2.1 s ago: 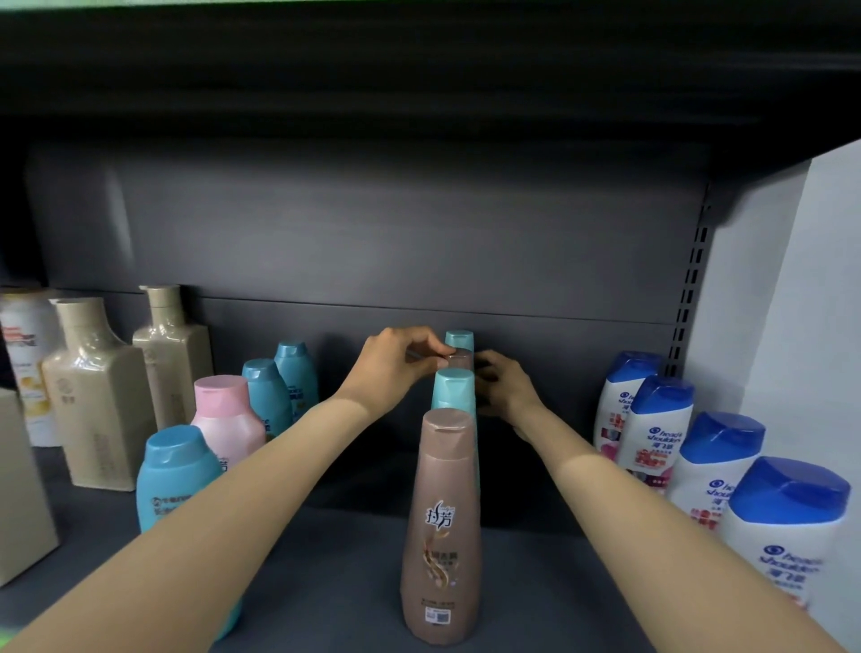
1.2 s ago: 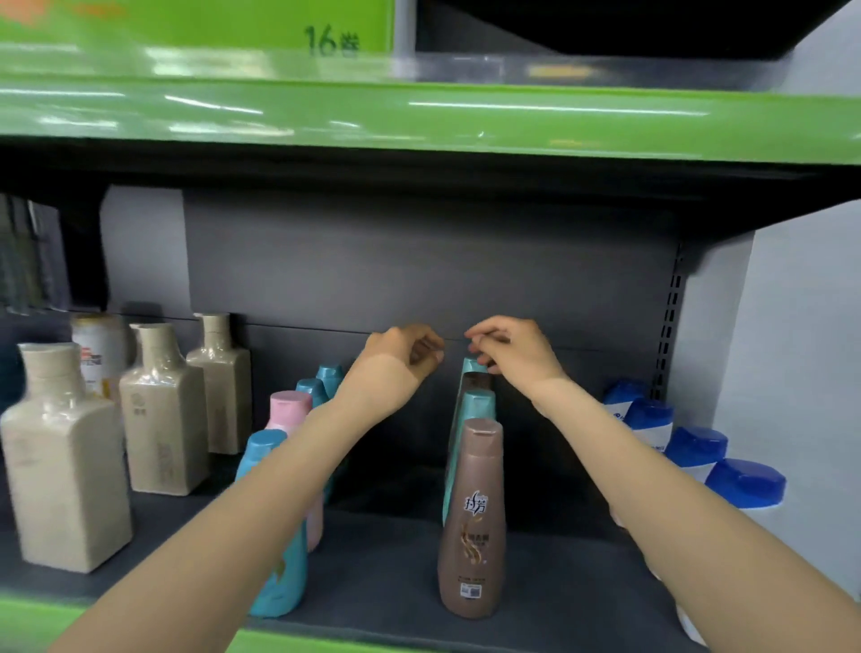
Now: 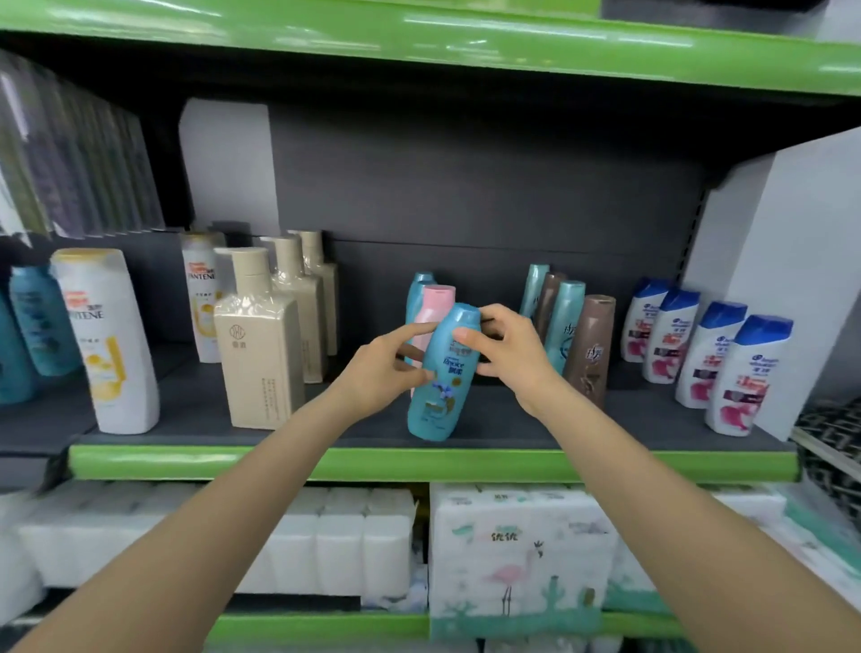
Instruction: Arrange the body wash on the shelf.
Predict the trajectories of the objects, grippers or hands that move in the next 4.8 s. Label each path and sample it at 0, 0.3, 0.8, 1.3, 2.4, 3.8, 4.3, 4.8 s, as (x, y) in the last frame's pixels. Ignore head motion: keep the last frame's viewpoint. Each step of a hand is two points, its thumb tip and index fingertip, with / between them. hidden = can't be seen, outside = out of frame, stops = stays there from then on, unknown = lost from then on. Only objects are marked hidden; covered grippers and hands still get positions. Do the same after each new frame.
blue shampoo bottle: (445, 373) (442, 357) (435, 371) (423, 374) (443, 365) (436, 379) stops
pink bottle: (430, 320) (430, 320) (430, 320) (430, 320) (430, 320) (430, 320) (430, 320) (446, 312)
left hand: (433, 375)/(443, 324) (424, 389)/(417, 370) (405, 404)/(400, 366) (383, 427)/(364, 367) (412, 393)/(415, 395) (418, 370)/(419, 348) (440, 320)/(440, 303) (439, 326)/(438, 307)
right hand: (454, 331)/(460, 325) (482, 318)/(475, 320) (470, 341)/(463, 348) (470, 367)/(455, 352) (444, 341)/(455, 322) (429, 360)/(440, 333) (466, 306)/(467, 291) (441, 316)/(439, 310)

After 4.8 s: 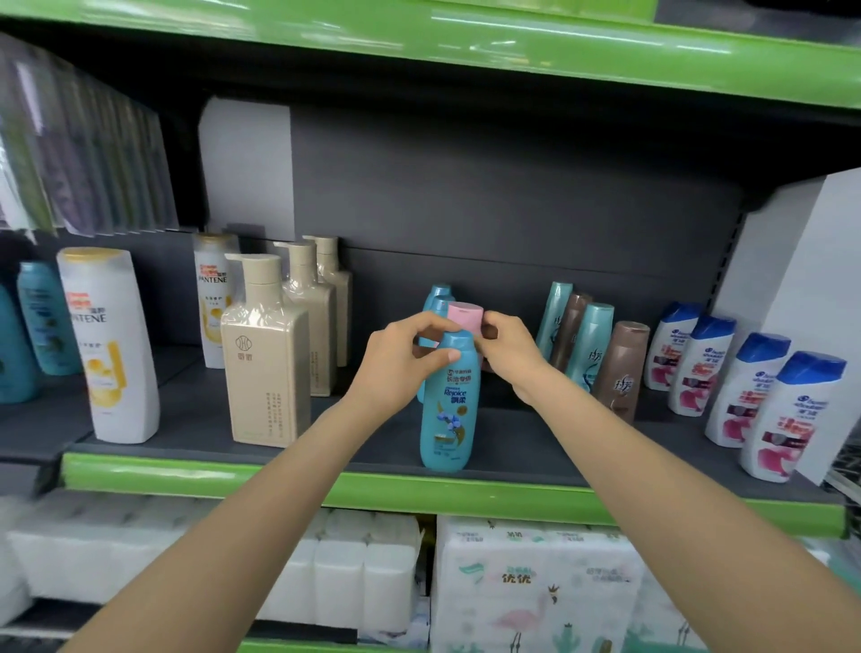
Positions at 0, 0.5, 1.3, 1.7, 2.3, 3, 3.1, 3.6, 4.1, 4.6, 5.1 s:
pink bottle: (464, 330) (512, 395) (680, 648) (313, 480) (157, 401) (148, 383) (150, 377) (218, 362) (366, 311) (403, 343) (404, 360)
left hand: (458, 347)/(458, 327) (456, 349)/(456, 320) (539, 541)/(528, 499) (373, 461)/(384, 398) (274, 472)/(315, 357) (241, 439)/(260, 345) (234, 428)/(260, 357) (295, 389)/(321, 375) (389, 334)/(390, 307) (418, 361)/(418, 338) (420, 349)/(423, 332)
right hand: (459, 334)/(457, 327) (516, 346)/(519, 357) (623, 414)/(610, 406) (449, 364)/(449, 381) (374, 358)/(357, 350) (367, 343)/(346, 353) (368, 338)/(353, 344) (369, 295)/(367, 281) (422, 259)/(427, 247) (442, 294)/(444, 282) (434, 305)/(434, 303)

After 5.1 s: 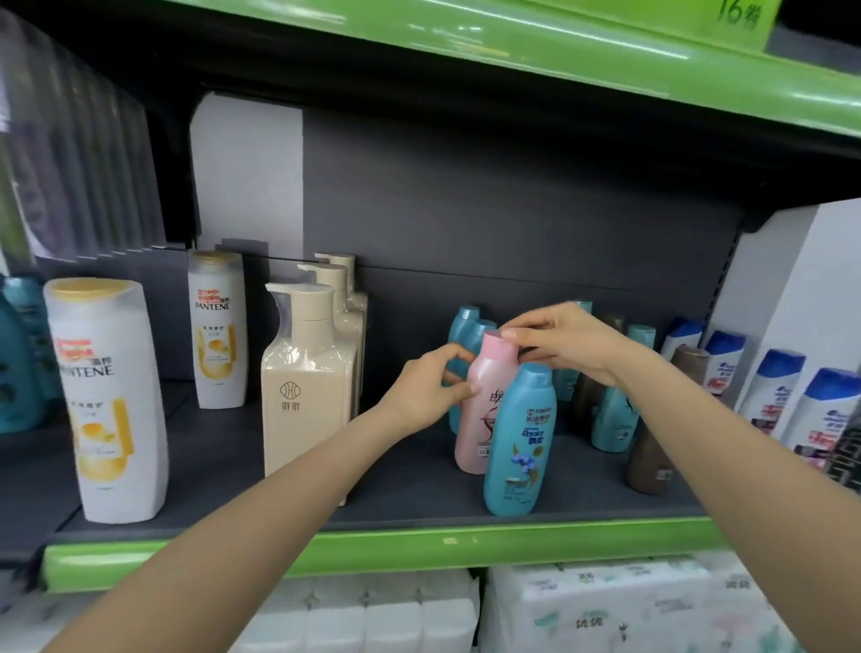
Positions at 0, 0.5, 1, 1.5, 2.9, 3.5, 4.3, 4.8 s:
blue shampoo bottle: (468, 377) (468, 377) (466, 374) (449, 349) (318, 463) (320, 461) (298, 450) (298, 446)
left hand: (479, 383)/(479, 364) (460, 325)/(472, 312) (473, 343)/(470, 327) (462, 305)/(461, 288) (301, 508)/(325, 447) (283, 545)/(299, 435) (216, 545)/(209, 423) (236, 493)/(253, 441)
right hand: (499, 337)/(493, 333) (501, 333)/(493, 334) (508, 334)/(499, 335) (503, 334)/(493, 333) (357, 433)/(351, 421) (354, 419)/(347, 412) (355, 473)/(359, 410) (356, 400)/(369, 372)

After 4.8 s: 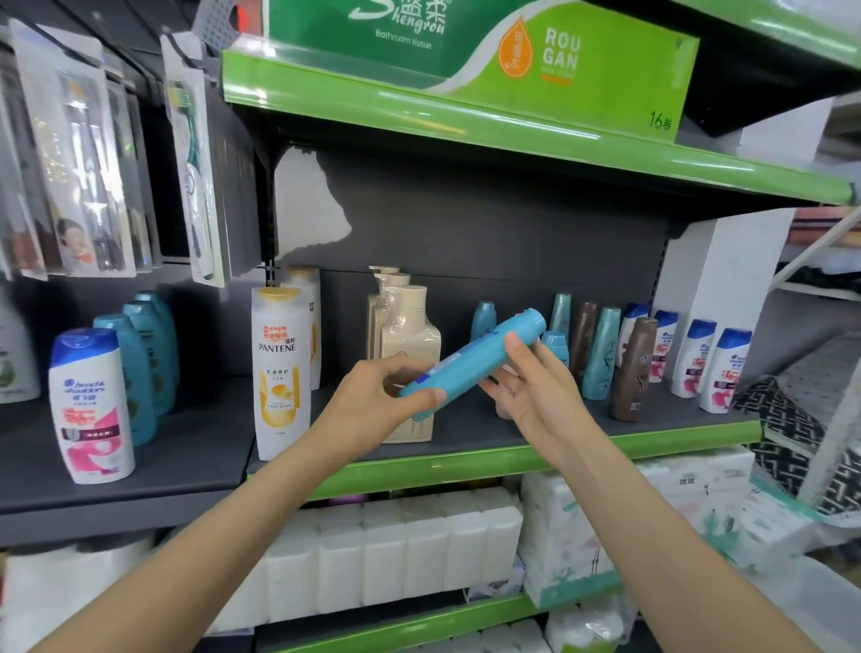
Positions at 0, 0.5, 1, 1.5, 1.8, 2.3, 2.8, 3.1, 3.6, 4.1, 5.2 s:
blue shampoo bottle: (471, 364) (501, 324) (516, 299) (519, 308) (515, 325) (508, 341) stops
blue shampoo bottle: (483, 323) (483, 323) (483, 323) (483, 323) (483, 323) (483, 323) (483, 323) (483, 323) (496, 306) (507, 306) (590, 265)
left hand: (443, 389)/(444, 364) (485, 354)/(476, 336) (490, 326)/(481, 319) (490, 334)/(487, 311) (494, 344)/(486, 333) (487, 336)/(481, 328) (491, 336)/(484, 331) (491, 313)/(486, 314) (499, 306)/(494, 312) (495, 306)/(491, 315) (567, 278)/(558, 251)
right hand: (505, 335)/(489, 328) (504, 298)/(504, 298) (517, 268)/(512, 264) (505, 284)/(509, 281) (506, 299)/(500, 299) (507, 313)/(499, 312) (505, 312)/(499, 311) (506, 303)/(500, 304) (490, 308)/(485, 298) (489, 312)/(501, 306) (574, 232)/(581, 222)

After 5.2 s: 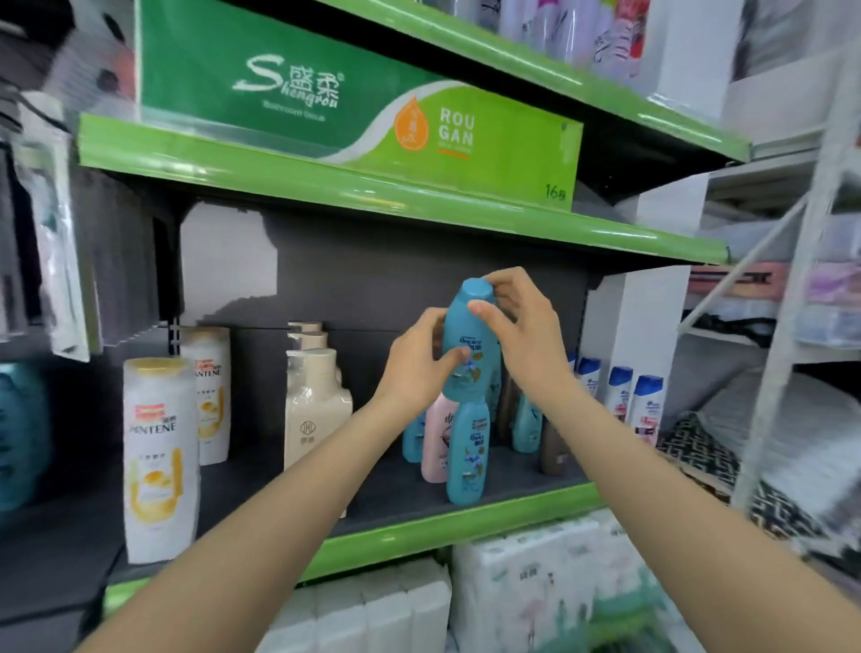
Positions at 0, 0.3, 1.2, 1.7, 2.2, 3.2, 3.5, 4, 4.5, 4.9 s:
blue shampoo bottle: (470, 343) (471, 389) (431, 508) (378, 517) (376, 518) (525, 503) (509, 422) (468, 338) (458, 347) (453, 384)
left hand: (469, 344)/(461, 316) (476, 380)/(467, 351) (365, 506)/(396, 515) (328, 568)/(318, 450) (338, 563)/(321, 426) (501, 503)/(500, 488) (486, 425)/(474, 409) (440, 345)/(402, 327) (420, 367)/(422, 364) (414, 370)/(420, 367)
right hand: (472, 299)/(478, 289) (481, 326)/(492, 320) (520, 411)/(496, 394) (471, 475)/(449, 444) (490, 462)/(468, 434) (547, 429)/(540, 415) (531, 380)/(527, 373) (492, 325)/(500, 322) (456, 330)/(468, 321) (445, 378)/(449, 368)

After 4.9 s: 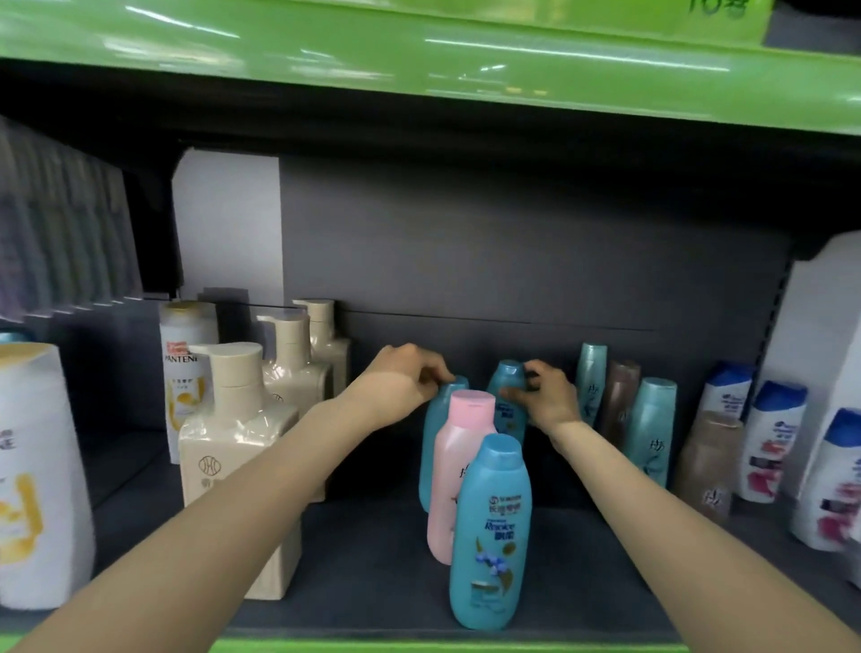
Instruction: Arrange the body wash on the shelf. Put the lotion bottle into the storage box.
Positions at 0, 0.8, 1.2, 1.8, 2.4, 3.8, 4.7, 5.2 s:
blue shampoo bottle: (507, 404) (451, 373) (444, 376) (409, 389) stops
beige pump bottle: (238, 471) (238, 471) (238, 471) (238, 471) (238, 471) (245, 536) (240, 496) (250, 477)
left hand: (432, 380)/(447, 376) (425, 395)/(447, 384) (423, 396)/(448, 385) (415, 368)/(430, 360) (186, 447)/(206, 416) (187, 580)/(219, 459) (130, 609)/(138, 453) (147, 585)/(129, 451)
right hand: (497, 392)/(508, 376) (459, 372)/(458, 348) (453, 373)/(450, 353) (493, 347)/(477, 346) (281, 455)/(299, 415) (249, 483)/(307, 476) (301, 495)/(317, 483) (300, 497)/(315, 452)

